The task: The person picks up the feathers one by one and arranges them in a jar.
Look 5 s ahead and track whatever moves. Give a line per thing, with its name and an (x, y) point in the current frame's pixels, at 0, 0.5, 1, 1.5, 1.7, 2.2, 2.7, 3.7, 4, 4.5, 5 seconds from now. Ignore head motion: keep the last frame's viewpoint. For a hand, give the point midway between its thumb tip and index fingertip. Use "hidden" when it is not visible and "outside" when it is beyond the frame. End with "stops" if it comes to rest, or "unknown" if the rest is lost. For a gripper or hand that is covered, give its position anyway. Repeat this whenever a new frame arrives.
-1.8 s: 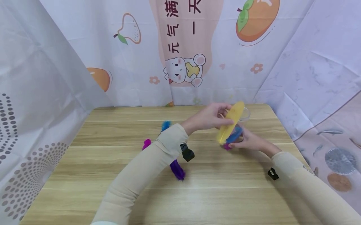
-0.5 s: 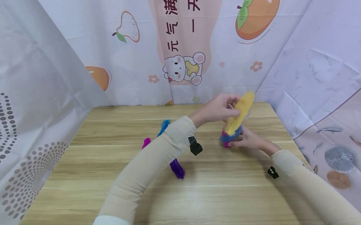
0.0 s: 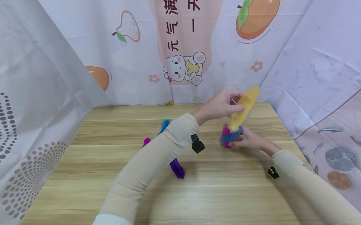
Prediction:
yellow feather: (245, 108) (247, 100) (250, 98) (251, 95) (251, 97) (249, 99) (247, 101) (248, 103) (247, 102) (229, 132) (229, 132)
left hand: (247, 105) (250, 98) (254, 95) (255, 92) (255, 93) (251, 95) (251, 98) (253, 100) (251, 99) (249, 96) (244, 97)

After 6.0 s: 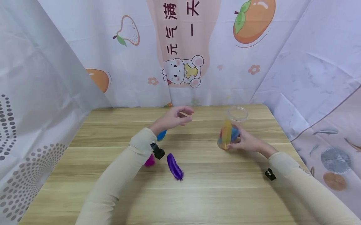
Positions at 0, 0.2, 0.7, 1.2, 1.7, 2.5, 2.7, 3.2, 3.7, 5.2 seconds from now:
blue feather: (162, 134) (162, 134) (162, 134) (162, 134) (162, 134) (163, 131) (163, 130) (165, 130) (164, 130) (167, 124)
left hand: (192, 116) (181, 121) (167, 124) (166, 125) (165, 125) (163, 127) (163, 128) (164, 127) (161, 131) (165, 124)

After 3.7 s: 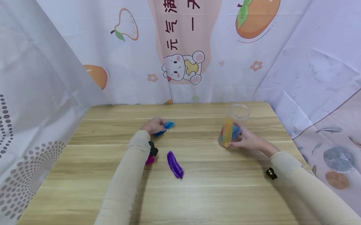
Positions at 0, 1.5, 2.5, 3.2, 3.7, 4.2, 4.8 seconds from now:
blue feather: (164, 129) (166, 122) (173, 122) (178, 120) (181, 118) (185, 117) (198, 116)
left hand: (161, 129) (164, 122) (171, 122) (175, 123) (178, 121) (183, 121) (196, 121)

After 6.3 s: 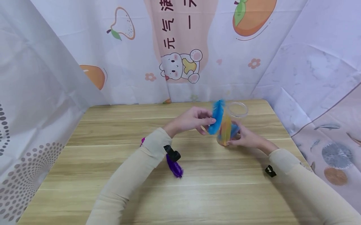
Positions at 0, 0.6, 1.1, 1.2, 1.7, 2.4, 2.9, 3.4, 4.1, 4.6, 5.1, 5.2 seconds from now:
blue feather: (217, 117) (226, 112) (229, 106) (229, 105) (237, 101) (238, 97) (239, 97) (240, 98) (240, 98) (235, 115) (225, 133) (225, 133)
left hand: (214, 121) (225, 117) (229, 111) (230, 110) (238, 107) (239, 101) (239, 102) (240, 104) (240, 103) (241, 100) (240, 97) (240, 97)

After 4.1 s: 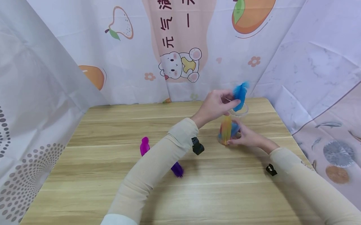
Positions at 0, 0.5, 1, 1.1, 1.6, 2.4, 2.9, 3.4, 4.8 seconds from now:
blue feather: (240, 97) (235, 113) (226, 132) stops
left hand: (240, 102) (241, 99) (240, 95) (239, 95) (235, 107) (206, 129) (186, 143) (178, 163) (175, 170)

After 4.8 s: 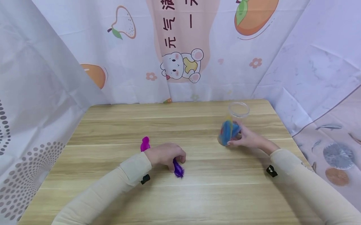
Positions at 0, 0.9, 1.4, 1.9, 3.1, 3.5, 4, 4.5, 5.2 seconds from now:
purple feather: (177, 167) (178, 167) (177, 168) (177, 167) (176, 169) (178, 168) (180, 166) (182, 162) (183, 158)
left hand: (176, 170) (176, 169) (173, 171) (173, 171) (172, 172) (173, 172) (175, 170) (177, 165) (181, 160)

